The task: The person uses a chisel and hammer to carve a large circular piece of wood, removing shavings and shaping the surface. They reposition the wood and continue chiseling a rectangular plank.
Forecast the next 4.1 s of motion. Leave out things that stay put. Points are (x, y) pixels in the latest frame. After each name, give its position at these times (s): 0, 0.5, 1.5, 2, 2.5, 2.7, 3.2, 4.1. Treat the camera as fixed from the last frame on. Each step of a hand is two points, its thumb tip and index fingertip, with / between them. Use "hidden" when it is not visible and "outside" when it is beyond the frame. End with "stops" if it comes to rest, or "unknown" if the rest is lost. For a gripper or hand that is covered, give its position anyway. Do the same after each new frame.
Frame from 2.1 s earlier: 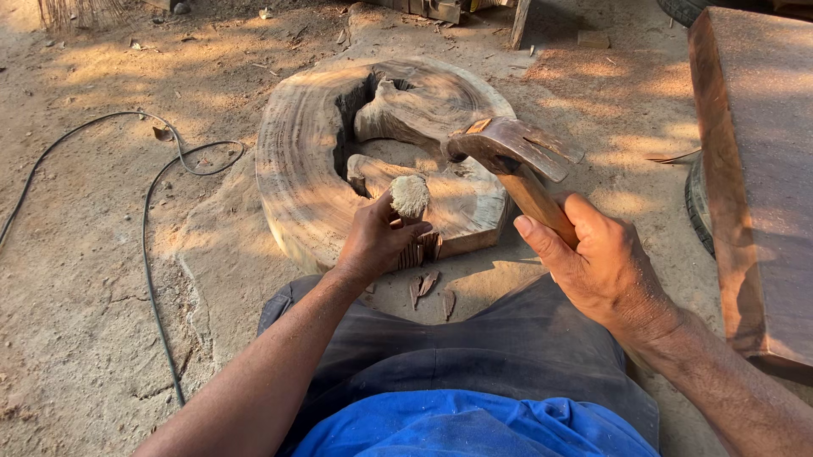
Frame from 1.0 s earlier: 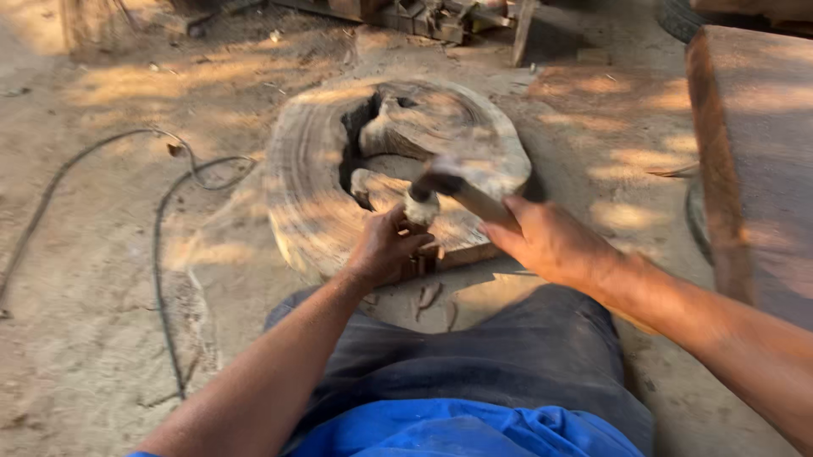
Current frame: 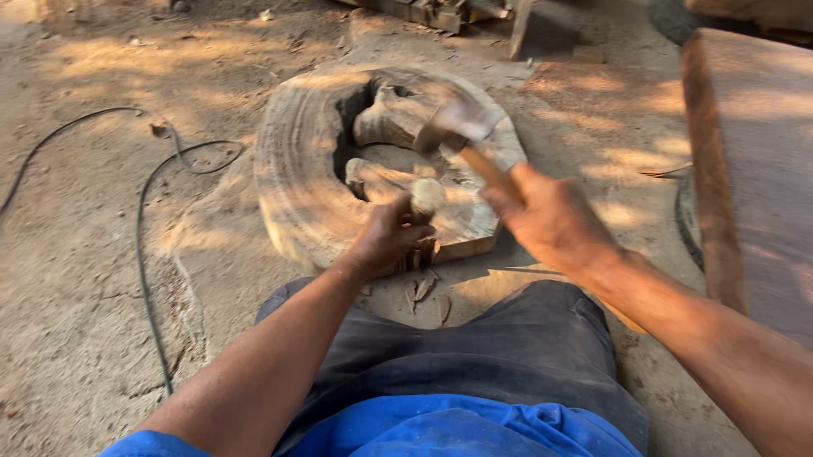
claw hammer with wooden handle: (493, 175) (537, 169) (488, 157) (540, 128) (488, 169) (516, 137) (525, 141) (488, 187)
chisel with wooden handle: (422, 220) (419, 216) (413, 208) (419, 218) (432, 259) (422, 247) (404, 200) (408, 204)
left hand: (433, 234)/(432, 209) (434, 223)/(426, 201) (426, 220)/(421, 195) (427, 229)/(423, 206) (438, 271)/(446, 242) (435, 264)/(434, 237) (416, 205)/(409, 173) (417, 213)/(410, 189)
right hand: (479, 204)/(498, 211) (512, 184)/(541, 203) (487, 181)/(498, 192) (495, 147)/(500, 174) (475, 192)/(499, 200) (496, 159)/(535, 175) (501, 158)/(535, 181) (478, 193)/(493, 202)

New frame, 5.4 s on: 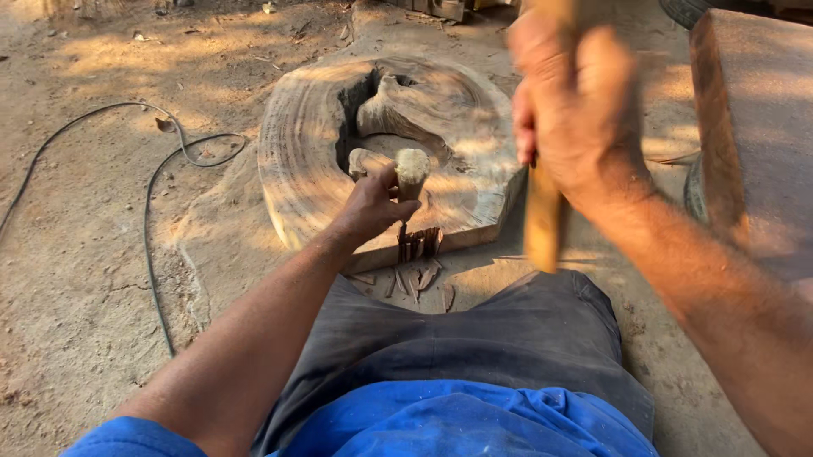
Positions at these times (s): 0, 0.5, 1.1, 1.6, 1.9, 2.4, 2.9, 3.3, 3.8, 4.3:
claw hammer with wooden handle: (551, 89) (471, 180) (464, 181) (533, 122) (526, 131) (476, 133) (529, 99) (475, 159) (513, 137) (516, 130)
chisel with wooden handle: (408, 194) (404, 201) (400, 206) (410, 176) (412, 188) (407, 186) (420, 195) (408, 195) (407, 191) (418, 196)
left hand: (417, 205)/(414, 174) (416, 206)/(412, 185) (414, 216)/(414, 188) (421, 183)/(414, 165) (425, 195)/(419, 169) (420, 197)/(417, 170) (426, 203)/(423, 171) (423, 202)/(421, 175) (419, 194)/(410, 171) (427, 202)/(420, 176)
right hand: (537, 86)/(527, 117) (462, 150)/(466, 139) (470, 193)/(484, 197) (511, 140)/(543, 162) (496, 153)/(523, 171) (466, 149)/(483, 168) (488, 118)/(500, 130) (470, 175)/(488, 179) (493, 161)/(528, 178) (492, 155)/(517, 170)

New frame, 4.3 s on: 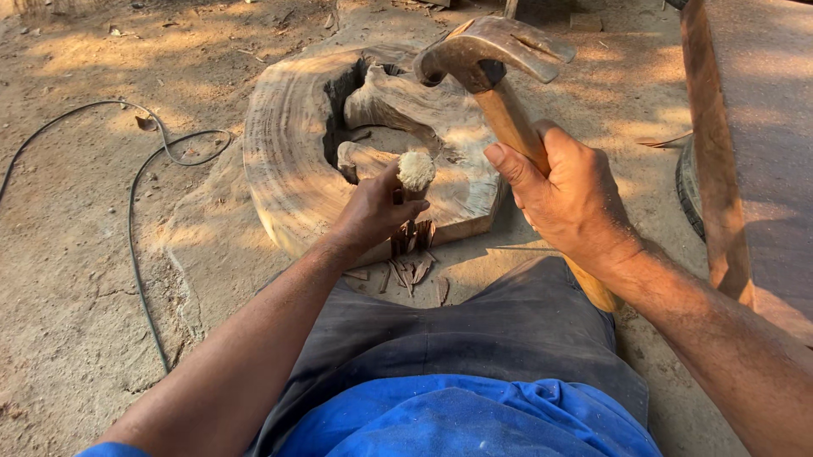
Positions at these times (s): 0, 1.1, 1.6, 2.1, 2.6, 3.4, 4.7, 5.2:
claw hammer with wooden handle: (518, 133) (496, 170) (514, 119) (554, 104) (514, 142) (491, 143) (463, 184) (487, 163)
chisel with wooden handle: (414, 197) (416, 199) (413, 192) (396, 211) (397, 202) (405, 199) (396, 202) (402, 205)
left hand: (423, 203)/(416, 175) (425, 203)/(421, 172) (425, 203)/(422, 177) (415, 218)/(405, 197) (414, 208)/(398, 184) (416, 212)/(408, 191) (409, 209)/(402, 182) (416, 215)/(407, 189)
right hand: (493, 160)/(517, 174) (477, 157)/(491, 167) (479, 161)/(502, 181) (523, 117)/(546, 142) (491, 160)/(523, 178) (474, 170)/(489, 187) (456, 203)/(477, 209) (468, 183)/(501, 204)

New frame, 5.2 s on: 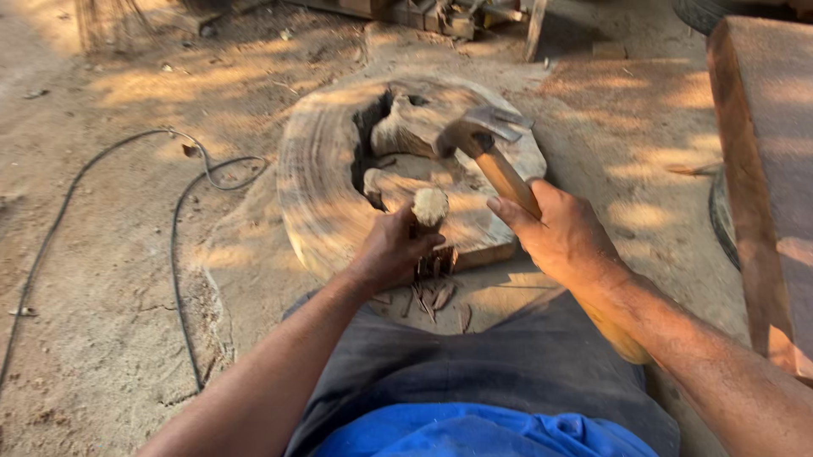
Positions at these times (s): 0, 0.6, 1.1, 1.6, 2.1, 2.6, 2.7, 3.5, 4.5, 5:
claw hammer with wooden handle: (511, 187) (506, 184) (516, 195) (504, 195) (496, 189) (522, 157) (526, 160) (507, 220) (498, 202) (527, 184)
chisel with wooden handle: (426, 228) (431, 220) (416, 212) (423, 218) (424, 213) (430, 230) (424, 217) (427, 234) (416, 229) (413, 223)
left hand: (440, 238)/(430, 213) (444, 230)/(436, 205) (433, 215)/(421, 194) (438, 223)/(428, 198) (437, 226)/(426, 206) (443, 239)/(434, 212) (439, 231)/(427, 210) (439, 235)/(427, 213) (431, 235)/(424, 209) (426, 225)/(416, 204)
right hand: (492, 208)/(525, 227) (487, 207)/(523, 224) (494, 213)/(527, 234) (484, 216)/(507, 226) (477, 215)/(497, 224) (501, 181)/(525, 195) (502, 183)/(533, 200) (497, 235)/(518, 233) (484, 219)/(510, 229) (505, 199)/(537, 216)

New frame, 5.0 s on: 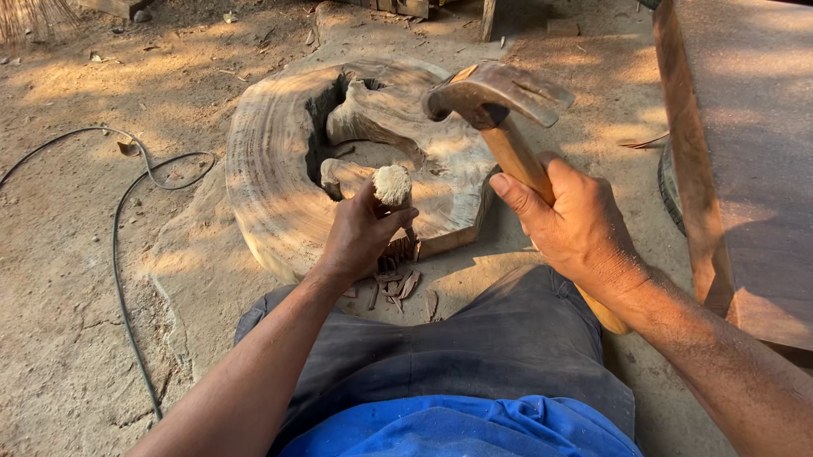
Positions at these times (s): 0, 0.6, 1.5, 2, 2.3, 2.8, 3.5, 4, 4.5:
claw hammer with wooden handle: (521, 165) (469, 179) (520, 146) (470, 191) (464, 191) (481, 216) (540, 201) (612, 284) hidden
chisel with wooden handle: (398, 208) (404, 204) (393, 209) (400, 209) (402, 221) (407, 226) (386, 190) (257, 178) (260, 251)
left hand: (412, 210)/(400, 189) (419, 210)/(409, 184) (406, 219)/(391, 206) (414, 219)/(400, 203) (415, 225)/(407, 205) (415, 235)/(408, 205) (394, 192)/(386, 170) (284, 186)/(268, 175) (293, 251)/(272, 271)
right hand: (498, 182)/(529, 198) (465, 208)/(482, 210) (495, 167)/(529, 187) (463, 216)/(492, 222) (463, 211)/(487, 221) (468, 227)/(488, 222) (523, 222)/(552, 233) (601, 293)/(628, 291) (527, 228)/(540, 232)

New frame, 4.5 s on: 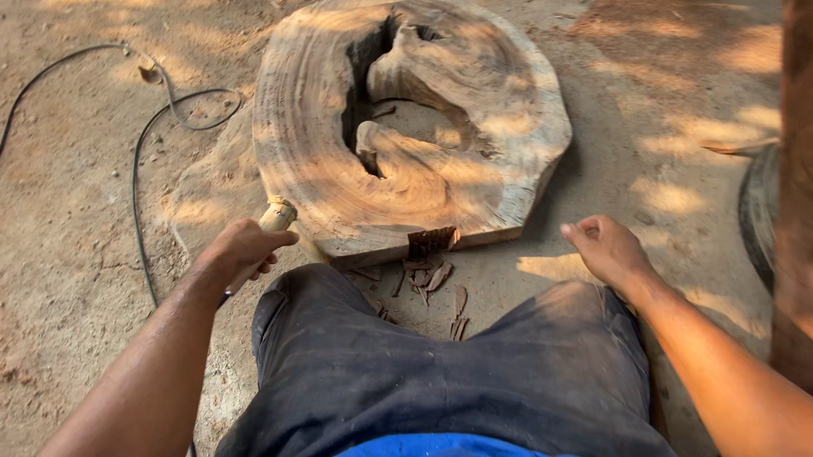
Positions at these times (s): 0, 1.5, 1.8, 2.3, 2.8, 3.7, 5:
chisel with wooden handle: (257, 245) (289, 200) (277, 201) (270, 223) (275, 243) (299, 196) hidden
large round wood slab with a hole: (409, 127) (408, 111) (410, 118) (402, 137) (413, 148) (426, 138) (447, 127)
left hand: (296, 239)/(273, 260) (316, 183)/(310, 203) (305, 179)/(297, 197) (302, 201)/(294, 222) (281, 227)/(252, 232) (421, 190)/(388, 172) (415, 147)/(409, 145)
right hand: (571, 230)/(583, 232) (417, 153)/(446, 162) (420, 159)/(447, 169) (459, 127)/(484, 132) (523, 195)/(507, 219) (531, 220)/(486, 251) (586, 206)/(521, 235)

